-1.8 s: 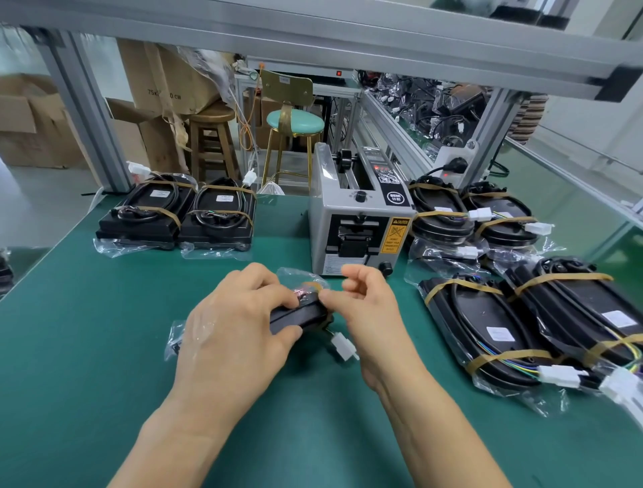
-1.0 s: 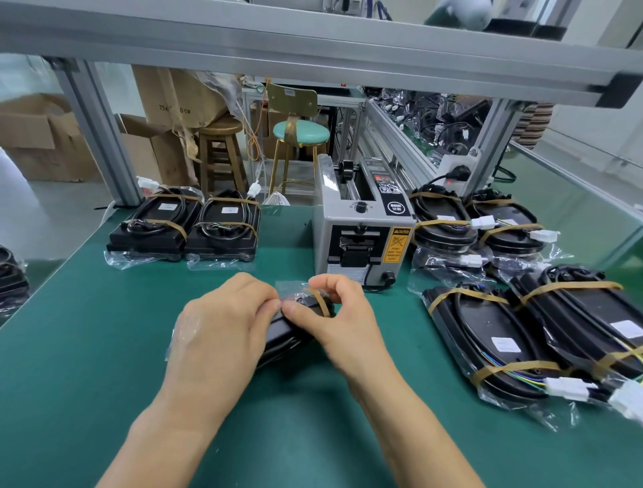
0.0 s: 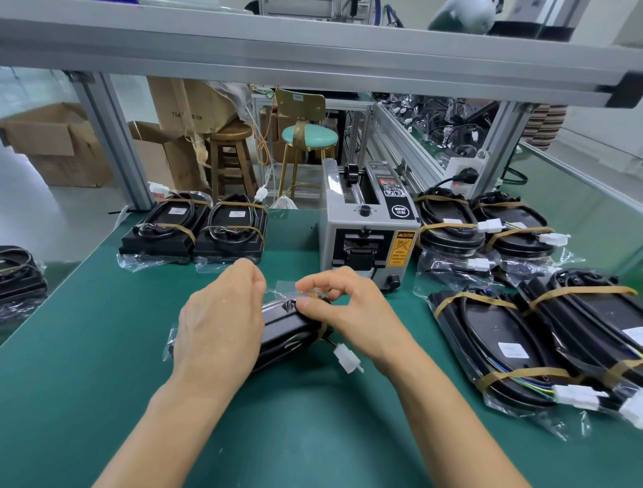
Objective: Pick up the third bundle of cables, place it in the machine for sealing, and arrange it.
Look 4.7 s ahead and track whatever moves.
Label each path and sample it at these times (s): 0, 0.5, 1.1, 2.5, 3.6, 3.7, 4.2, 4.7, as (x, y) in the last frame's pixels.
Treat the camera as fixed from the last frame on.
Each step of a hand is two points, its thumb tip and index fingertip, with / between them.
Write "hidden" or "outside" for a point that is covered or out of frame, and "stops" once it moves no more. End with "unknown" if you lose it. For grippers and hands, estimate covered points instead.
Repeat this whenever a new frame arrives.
bagged black lamp with banded cable bundle: (273, 330) (278, 329) (274, 336) (275, 323) (245, 326) (232, 348) (188, 333) (137, 264)
left hand: (251, 279)/(253, 295) (268, 288)/(273, 285) (278, 278)/(276, 290) (273, 343)/(278, 275) (235, 394)/(227, 283) (221, 408)/(220, 294) (152, 413)/(176, 329) (84, 272)/(100, 253)
right hand: (291, 301)/(294, 293) (305, 280)/(306, 298) (288, 305)/(297, 307) (338, 282)/(312, 289) (278, 322)/(269, 287) (289, 310)/(280, 264) (242, 259)/(257, 238) (193, 201)/(208, 169)

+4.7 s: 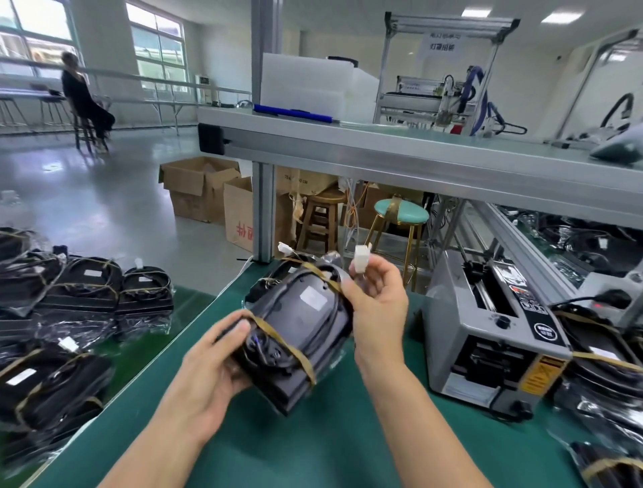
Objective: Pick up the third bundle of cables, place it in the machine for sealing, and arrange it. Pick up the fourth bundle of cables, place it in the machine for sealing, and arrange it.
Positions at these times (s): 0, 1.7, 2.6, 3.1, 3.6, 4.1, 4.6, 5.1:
bagged black lamp with banded cable bundle: (293, 332) (218, 340) stops
bagged black lamp with banded cable bundle: outside outside outside outside (556, 480) outside (514, 423) (557, 480)
left hand: (248, 327)/(256, 310) (280, 358)/(285, 334) (402, 461)/(412, 431) outside/(498, 391) (361, 375)/(355, 326) (397, 427)/(373, 311) (351, 379)/(354, 349) (419, 347)/(412, 304)
right hand: (341, 280)/(360, 255) (488, 428)/(484, 381) outside outside/(587, 401) (483, 442)/(519, 347) (416, 432)/(409, 327) (425, 420)/(433, 381) (413, 407)/(398, 335)

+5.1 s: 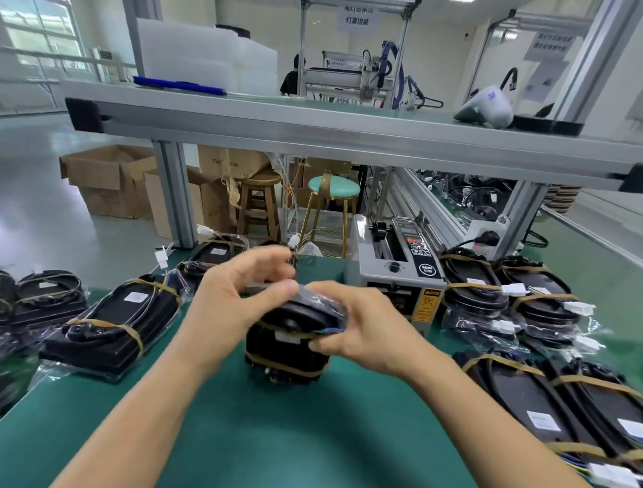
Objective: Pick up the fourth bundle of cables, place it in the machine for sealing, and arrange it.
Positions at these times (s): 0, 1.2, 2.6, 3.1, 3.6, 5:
bagged black lamp with banded cable bundle: (291, 330) (275, 338) (296, 352) (295, 354) (293, 353) (292, 349)
left hand: (302, 292)/(298, 257) (281, 369)/(271, 310) (316, 362)/(309, 318) (315, 361)/(308, 319) (313, 359)/(307, 316) (312, 371)/(302, 317)
right hand: (312, 346)/(296, 289) (391, 325)/(386, 328) (326, 340)/(320, 347) (321, 338)/(320, 350) (322, 342)/(319, 352) (365, 332)/(374, 317)

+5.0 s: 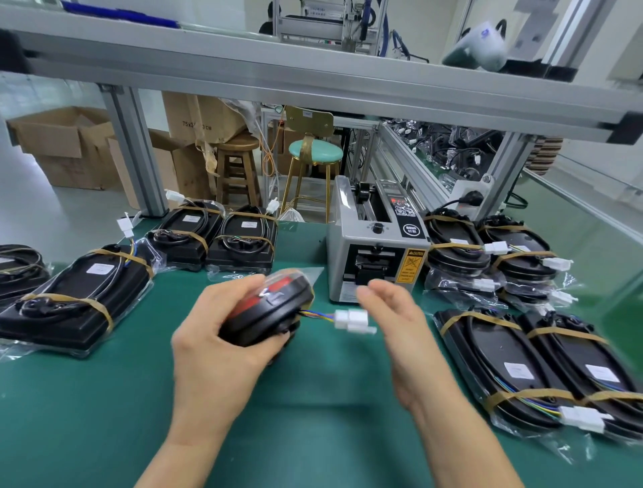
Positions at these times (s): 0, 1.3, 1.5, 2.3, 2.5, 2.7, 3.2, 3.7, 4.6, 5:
bagged black lamp with banded cable bundle: (263, 312) (289, 338) (291, 336) (305, 334) (305, 334) (302, 334) (303, 336) (303, 336) (305, 336) (309, 339)
left hand: (292, 336)/(279, 280) (259, 311)/(269, 300) (271, 337)/(280, 311) (283, 374)/(277, 318) (284, 374)/(278, 319) (288, 372)/(277, 319) (300, 379)/(285, 328) (303, 381)/(288, 330) stops
right hand: (347, 295)/(357, 279) (282, 311)/(304, 299) (283, 308)/(304, 299) (376, 259)/(380, 262) (375, 259)/(377, 262) (370, 257)/(370, 262) (298, 336)/(296, 338) (295, 338)/(297, 354) (303, 335)/(317, 320) (282, 350)/(320, 302)

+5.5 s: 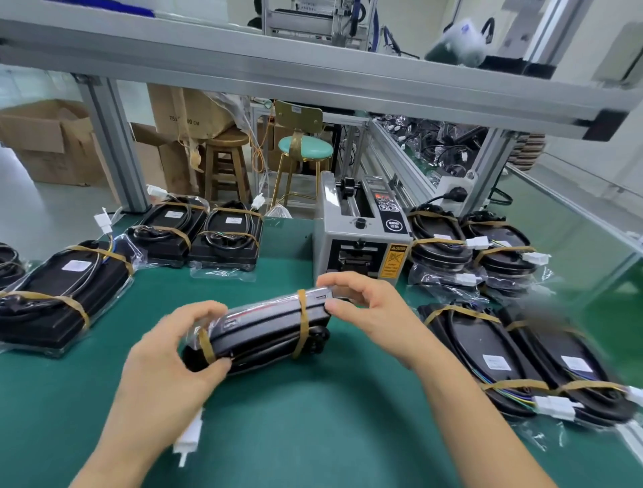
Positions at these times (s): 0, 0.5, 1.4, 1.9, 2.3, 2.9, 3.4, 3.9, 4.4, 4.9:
bagged black lamp with banded cable bundle: (261, 332) (271, 332) (279, 333) (275, 338) (275, 339) (274, 340) (273, 340) (272, 340) (277, 333) (267, 297)
left hand: (236, 362)/(237, 312) (313, 347)/(322, 285) (307, 346)/(320, 294) (307, 345)/(318, 291) (309, 343)/(316, 291) (308, 348)/(318, 299) (306, 349)/(318, 300) (305, 349)/(319, 300) (307, 351)/(314, 291) (224, 332)/(210, 214)
right hand: (325, 307)/(314, 282) (333, 293)/(328, 290) (363, 256)/(363, 257) (363, 257)/(370, 266) (321, 308)/(317, 320) (320, 309)/(316, 319) (321, 310)/(319, 322) (332, 303)/(340, 294) (328, 302)/(340, 290) (293, 329)/(308, 263)

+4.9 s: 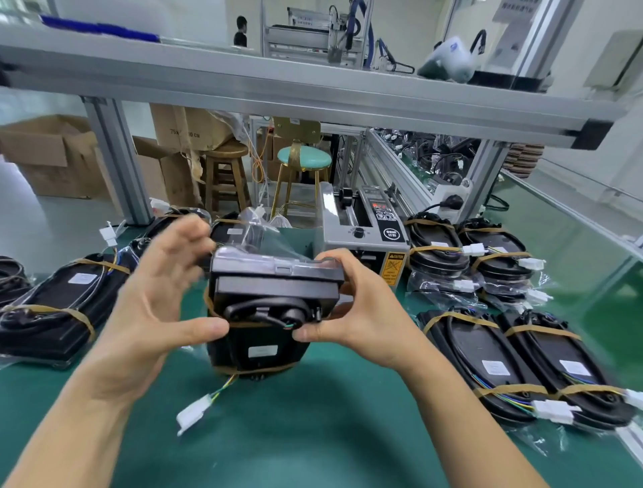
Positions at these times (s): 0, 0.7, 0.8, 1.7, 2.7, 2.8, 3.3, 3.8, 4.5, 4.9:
bagged black lamp with banded cable bundle: (269, 307) (263, 310) (271, 312) (281, 312) (285, 306) (285, 306) (287, 305) (281, 303) (265, 301) (241, 296)
left hand: (228, 341)/(214, 228) (262, 361)/(270, 294) (269, 362)/(276, 296) (283, 357)/(282, 285) (294, 348)/(288, 283) (293, 348)/(288, 285) (295, 349)/(289, 287) (290, 339)/(280, 285) (281, 346)/(273, 285) (246, 345)/(220, 275)
right hand: (294, 337)/(309, 273) (317, 324)/(319, 288) (355, 295)/(352, 299) (357, 261)/(360, 264) (295, 296)/(292, 306) (295, 295)/(293, 306) (297, 298)/(297, 301) (275, 300)/(305, 269) (279, 290)/(299, 256) (287, 323)/(308, 251)

